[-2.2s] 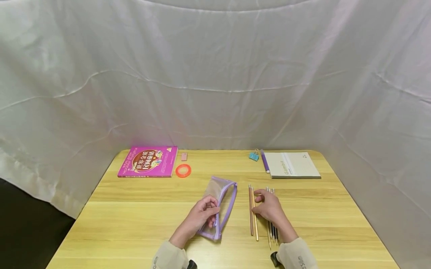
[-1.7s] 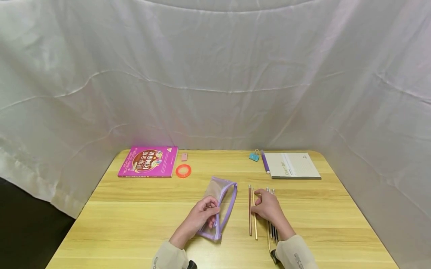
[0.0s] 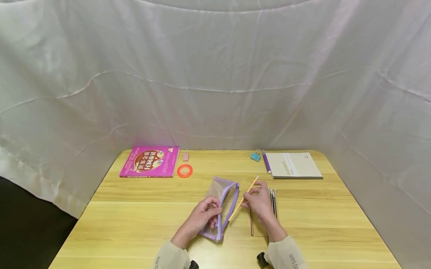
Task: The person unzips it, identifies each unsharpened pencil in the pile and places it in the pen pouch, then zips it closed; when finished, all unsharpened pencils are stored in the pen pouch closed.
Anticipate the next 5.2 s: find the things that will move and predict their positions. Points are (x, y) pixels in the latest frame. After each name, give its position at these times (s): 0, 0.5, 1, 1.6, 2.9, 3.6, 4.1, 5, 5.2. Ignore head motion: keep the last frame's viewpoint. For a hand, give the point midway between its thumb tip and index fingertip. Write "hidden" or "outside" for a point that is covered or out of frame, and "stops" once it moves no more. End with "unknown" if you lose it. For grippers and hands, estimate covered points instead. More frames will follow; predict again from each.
yellow unsharpened pencil: (243, 199) (237, 202) (231, 204) (226, 206) hidden hidden hidden hidden hidden
right hand: (251, 190) (243, 194) (234, 199) (229, 202) (227, 203) (238, 195) (252, 194) (253, 199) (255, 197)

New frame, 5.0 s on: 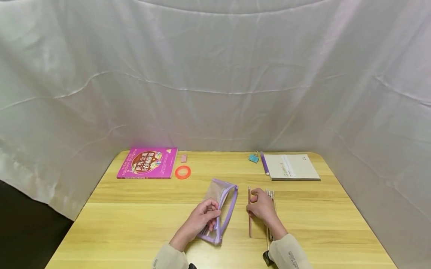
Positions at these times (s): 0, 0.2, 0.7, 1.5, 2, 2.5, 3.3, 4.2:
dark red striped unsharpened pencil: (250, 212) (250, 210) (249, 210) (245, 203) (234, 203) (226, 209) (222, 206) hidden
right hand: (251, 201) (253, 199) (252, 199) (249, 193) (238, 196) (231, 203) (227, 206) (227, 206)

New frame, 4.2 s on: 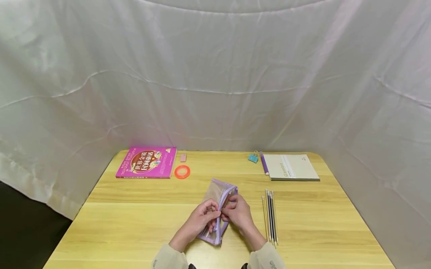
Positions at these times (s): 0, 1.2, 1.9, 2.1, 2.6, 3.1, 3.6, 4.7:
left hand: (221, 212) (221, 213) (222, 214) (223, 216) (216, 236) (215, 243) (217, 244) (219, 233)
right hand: (226, 206) (224, 207) (230, 207) (232, 209) (234, 211) (228, 225) (225, 240) (221, 236)

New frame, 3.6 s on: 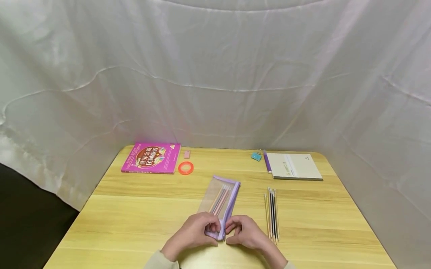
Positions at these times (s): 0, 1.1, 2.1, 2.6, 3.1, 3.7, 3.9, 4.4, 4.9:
clear mesh pen pouch with purple trim: (219, 206) (218, 202) (218, 199) stops
left hand: (219, 238) (221, 228) (218, 224) (218, 223) (218, 222) stops
right hand: (227, 236) (223, 231) (221, 228) (221, 224) (223, 224) (227, 216) (226, 217) (226, 216) (229, 211)

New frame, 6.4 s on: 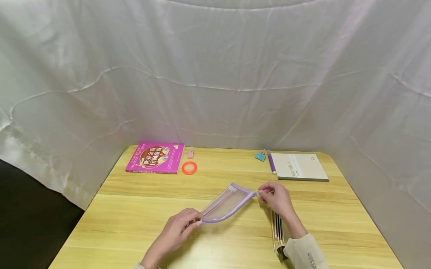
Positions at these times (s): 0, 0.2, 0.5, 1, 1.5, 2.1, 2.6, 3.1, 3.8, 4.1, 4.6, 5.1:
clear mesh pen pouch with purple trim: (227, 205) (227, 203) (226, 202) (226, 198) (224, 197) (224, 197) (223, 198) (222, 197) (221, 194) (221, 193) stops
left hand: (204, 221) (202, 220) (200, 217) (197, 210) (194, 203) (194, 195) (195, 198) (195, 200) (195, 198) stops
right hand: (260, 192) (260, 193) (258, 195) (257, 194) (257, 194) (258, 198) (257, 204) (254, 206) (251, 203) (251, 202) stops

